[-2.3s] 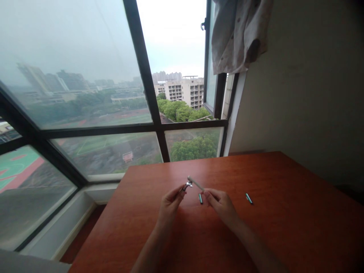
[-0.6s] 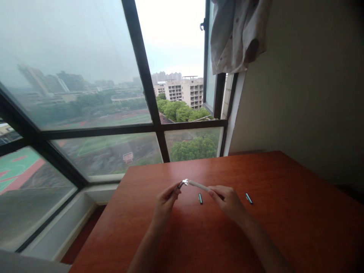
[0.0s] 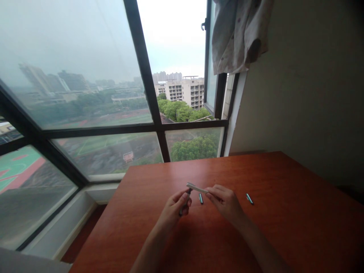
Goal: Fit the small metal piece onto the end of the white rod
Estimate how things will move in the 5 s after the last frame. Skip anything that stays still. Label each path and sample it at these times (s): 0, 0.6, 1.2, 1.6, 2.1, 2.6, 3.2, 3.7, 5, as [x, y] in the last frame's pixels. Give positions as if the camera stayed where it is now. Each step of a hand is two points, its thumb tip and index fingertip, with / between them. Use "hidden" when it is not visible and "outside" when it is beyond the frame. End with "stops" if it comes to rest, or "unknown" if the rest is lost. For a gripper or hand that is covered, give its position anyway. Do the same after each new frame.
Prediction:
silver and black razor handle: [185, 200] [184, 198] [183, 196] [181, 194] stops
left hand: [188, 194]/[192, 191] [187, 195]/[191, 189] [186, 194]/[189, 187] [183, 192]/[185, 185] [184, 194]/[186, 186] [185, 194]/[186, 186] [187, 196]/[188, 189] stops

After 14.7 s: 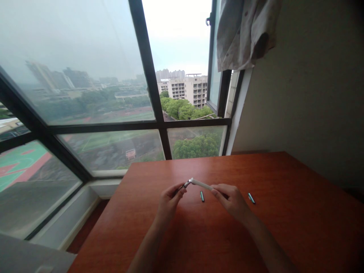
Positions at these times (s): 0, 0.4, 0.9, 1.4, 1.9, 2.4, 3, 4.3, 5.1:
silver and black razor handle: [183, 188] [183, 189] [183, 190] [183, 189] [184, 191] [187, 196] [183, 190] stops
left hand: [185, 190]/[186, 185] [185, 190]/[186, 185] [186, 192]/[188, 186] [185, 190]/[187, 185] [186, 188]/[189, 190] [191, 191]/[194, 192] [185, 188]/[189, 187] stops

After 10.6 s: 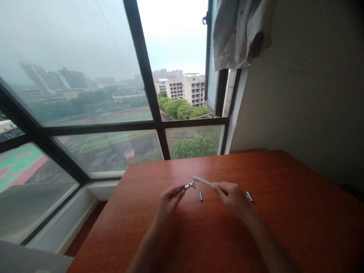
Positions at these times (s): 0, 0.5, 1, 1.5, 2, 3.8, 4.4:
right hand: [214, 187]/[210, 188] [214, 188]/[209, 189] [214, 188]/[209, 189] [214, 189]/[208, 188] [212, 190]/[207, 190] [212, 191]/[207, 192] [210, 188]/[204, 198]

